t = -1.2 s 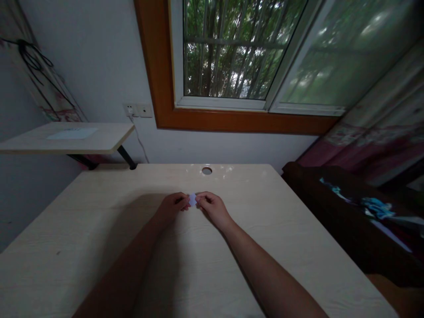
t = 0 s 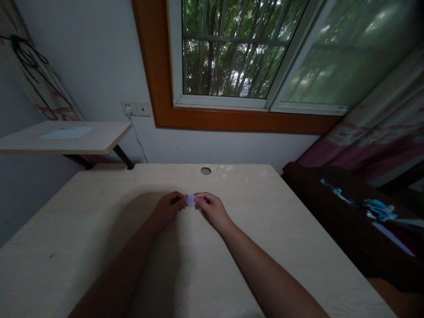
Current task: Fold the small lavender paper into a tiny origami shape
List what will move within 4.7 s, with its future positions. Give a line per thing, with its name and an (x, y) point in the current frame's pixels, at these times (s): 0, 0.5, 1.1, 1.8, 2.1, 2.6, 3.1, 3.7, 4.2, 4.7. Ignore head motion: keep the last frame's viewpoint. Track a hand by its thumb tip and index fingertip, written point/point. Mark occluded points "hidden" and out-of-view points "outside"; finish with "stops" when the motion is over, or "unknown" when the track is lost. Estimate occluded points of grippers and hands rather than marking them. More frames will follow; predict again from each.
left hand: (186, 201)/(186, 204) (188, 204)/(187, 199) (186, 200)/(186, 195) (188, 203)/(187, 206) (187, 202)/(187, 204) (185, 200)/(186, 193) (185, 199)/(178, 200) (189, 201)/(187, 201) (190, 202)/(191, 200) (188, 201)/(190, 204)

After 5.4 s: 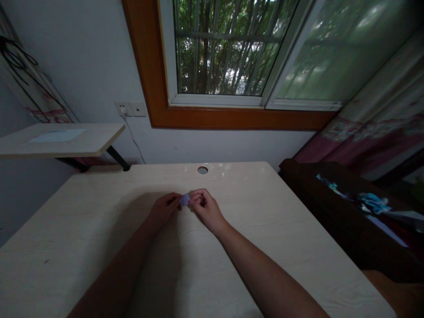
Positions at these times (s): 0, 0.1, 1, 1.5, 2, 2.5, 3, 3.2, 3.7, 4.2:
left hand: (181, 199)/(184, 200) (181, 198)/(184, 198) (182, 201)/(181, 191) (184, 204)/(182, 196) (184, 205)/(183, 203) (183, 202)/(181, 199) (185, 204)/(184, 202) (186, 205)/(186, 204) stops

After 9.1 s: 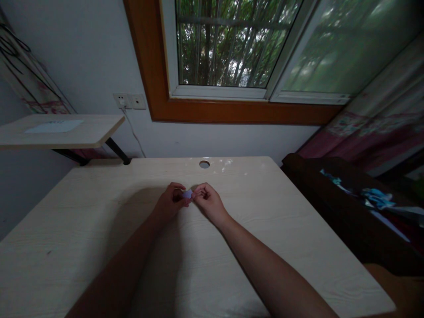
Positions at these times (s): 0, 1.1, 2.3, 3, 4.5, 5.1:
left hand: (189, 200)/(184, 190) (189, 198)/(183, 189) (187, 197)/(182, 190) (188, 197)/(183, 189) (186, 194)/(180, 186) (188, 198)/(187, 201)

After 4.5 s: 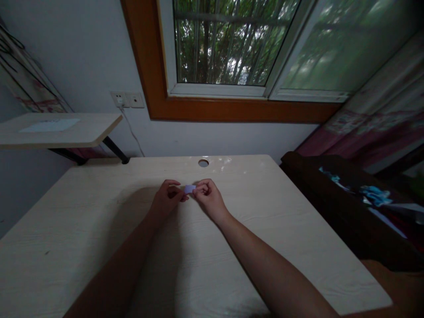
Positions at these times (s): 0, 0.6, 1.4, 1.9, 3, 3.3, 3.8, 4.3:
left hand: (185, 192)/(178, 185) (187, 197)/(186, 200) (186, 197)/(185, 202) (188, 198)/(186, 204) (186, 195)/(186, 201) (185, 196)/(185, 201) (185, 194)/(184, 199) (184, 192)/(183, 197)

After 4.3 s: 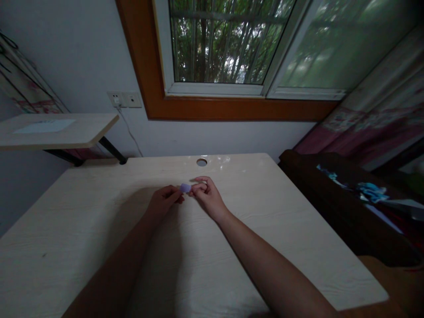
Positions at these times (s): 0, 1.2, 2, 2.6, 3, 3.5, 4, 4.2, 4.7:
small lavender paper: (185, 188) (187, 189) (187, 194) (186, 197) (186, 197) (187, 197) (188, 194) stops
right hand: (194, 190)/(198, 181) (191, 192)/(194, 181) (189, 194)/(188, 193) (189, 195)/(187, 194) (190, 196)/(186, 195) (191, 195)/(187, 196) (191, 191)/(189, 190) stops

